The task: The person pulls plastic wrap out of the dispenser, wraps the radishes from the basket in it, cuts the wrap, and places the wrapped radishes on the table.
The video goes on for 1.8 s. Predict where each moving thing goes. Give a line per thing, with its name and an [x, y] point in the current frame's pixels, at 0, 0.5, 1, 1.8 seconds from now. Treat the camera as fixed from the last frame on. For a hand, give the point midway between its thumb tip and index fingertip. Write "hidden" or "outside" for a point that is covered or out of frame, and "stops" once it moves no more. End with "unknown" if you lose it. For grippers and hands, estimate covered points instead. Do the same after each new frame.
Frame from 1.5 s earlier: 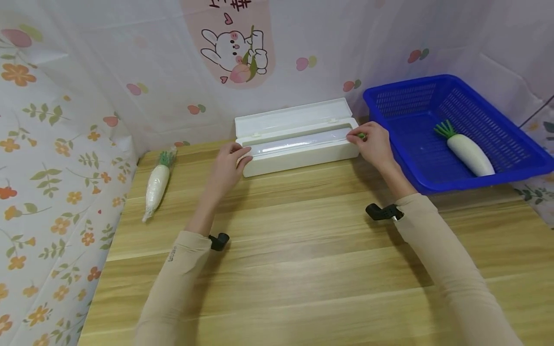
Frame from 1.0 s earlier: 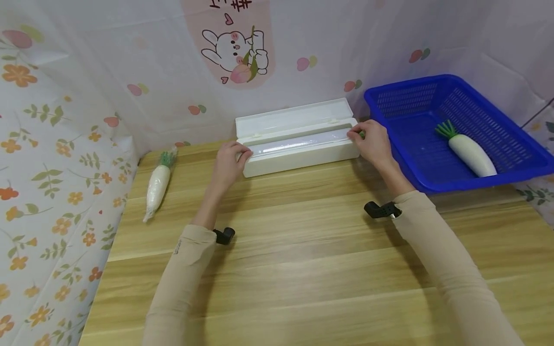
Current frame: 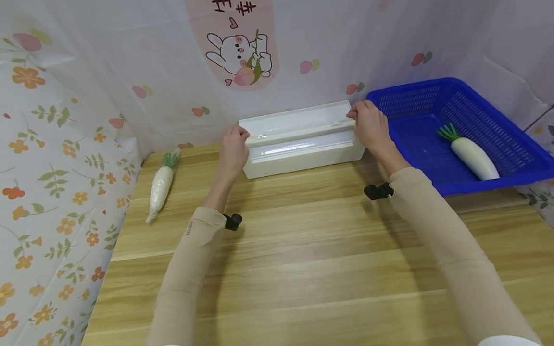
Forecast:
sheet of clear plastic wrap: [299, 134] [299, 123] [301, 105] [304, 98]
left hand: [249, 135] [239, 110] [224, 70] [213, 53]
right hand: [356, 112] [365, 86] [377, 42] [400, 18]

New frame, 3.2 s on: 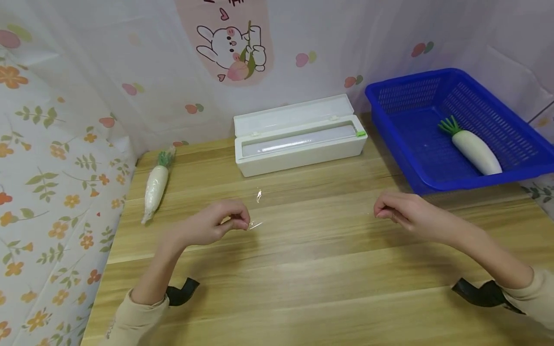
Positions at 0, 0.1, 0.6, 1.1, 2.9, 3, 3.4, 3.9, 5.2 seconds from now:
white radish with green leaves: [474, 149] [474, 149] [474, 149] [474, 149] hidden [459, 147] [447, 115] [380, 129] [305, 187]
sheet of clear plastic wrap: [309, 183] [310, 187] [312, 191] [313, 192] [311, 191] [311, 191] [311, 191] [311, 191] [310, 196]
left hand: [250, 228] [255, 233] [268, 244] [271, 243] [270, 238] stops

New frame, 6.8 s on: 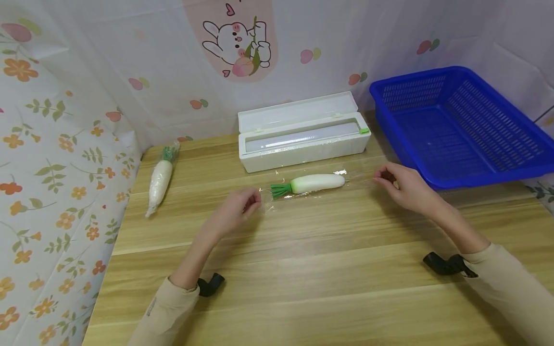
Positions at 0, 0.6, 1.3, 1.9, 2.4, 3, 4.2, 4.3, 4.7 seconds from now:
left hand: [263, 206] [260, 179] [262, 184] [261, 184] [265, 166] [298, 150] [369, 129] [368, 130] [360, 132]
right hand: [379, 181] [372, 160] [364, 169] [371, 159] [361, 133] [353, 131] [362, 135] stops

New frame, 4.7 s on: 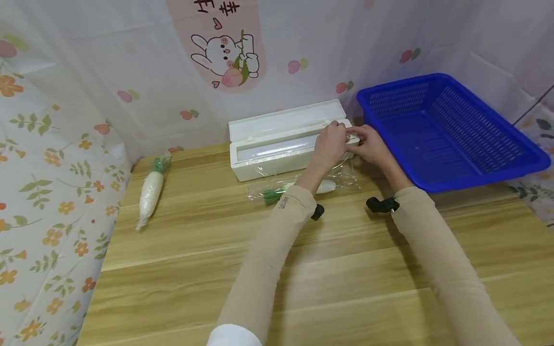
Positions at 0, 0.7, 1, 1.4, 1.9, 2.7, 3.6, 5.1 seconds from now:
small green slide cutter: [345, 137] [254, 157] [236, 161] [235, 161] hidden hidden [235, 159] [235, 159]
left hand: [349, 139] [259, 156] [237, 159] [238, 160] [252, 157] [255, 165] [262, 201] [267, 198]
right hand: [348, 139] [343, 139] [343, 139] [342, 138] [343, 141] [345, 153] [350, 183] [346, 182]

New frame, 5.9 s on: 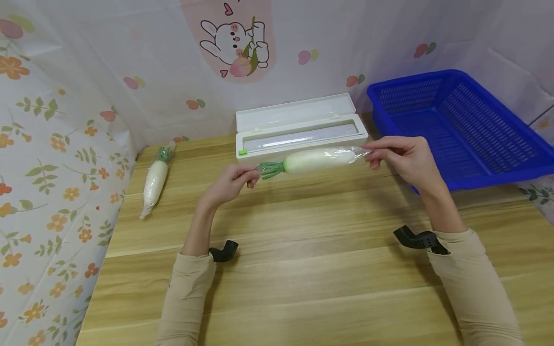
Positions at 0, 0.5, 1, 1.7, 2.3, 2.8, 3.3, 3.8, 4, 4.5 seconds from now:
white radish with green leaves: [313, 161] [315, 150] [308, 149] [303, 155] [297, 155] [287, 158] [256, 169] [220, 178] [208, 177] [191, 170]
sheet of clear plastic wrap: [313, 160] [315, 149] [308, 149] [302, 154] [295, 154] [284, 157] [255, 168] [220, 178] [208, 177] [191, 170]
left hand: [259, 179] [261, 160] [250, 153] [249, 149] [266, 147] [292, 160] [262, 166] [227, 172] [214, 173] [194, 173]
right hand: [373, 150] [377, 141] [373, 142] [344, 153] [327, 170] [316, 172] [326, 173] [345, 168] [349, 165] [354, 165]

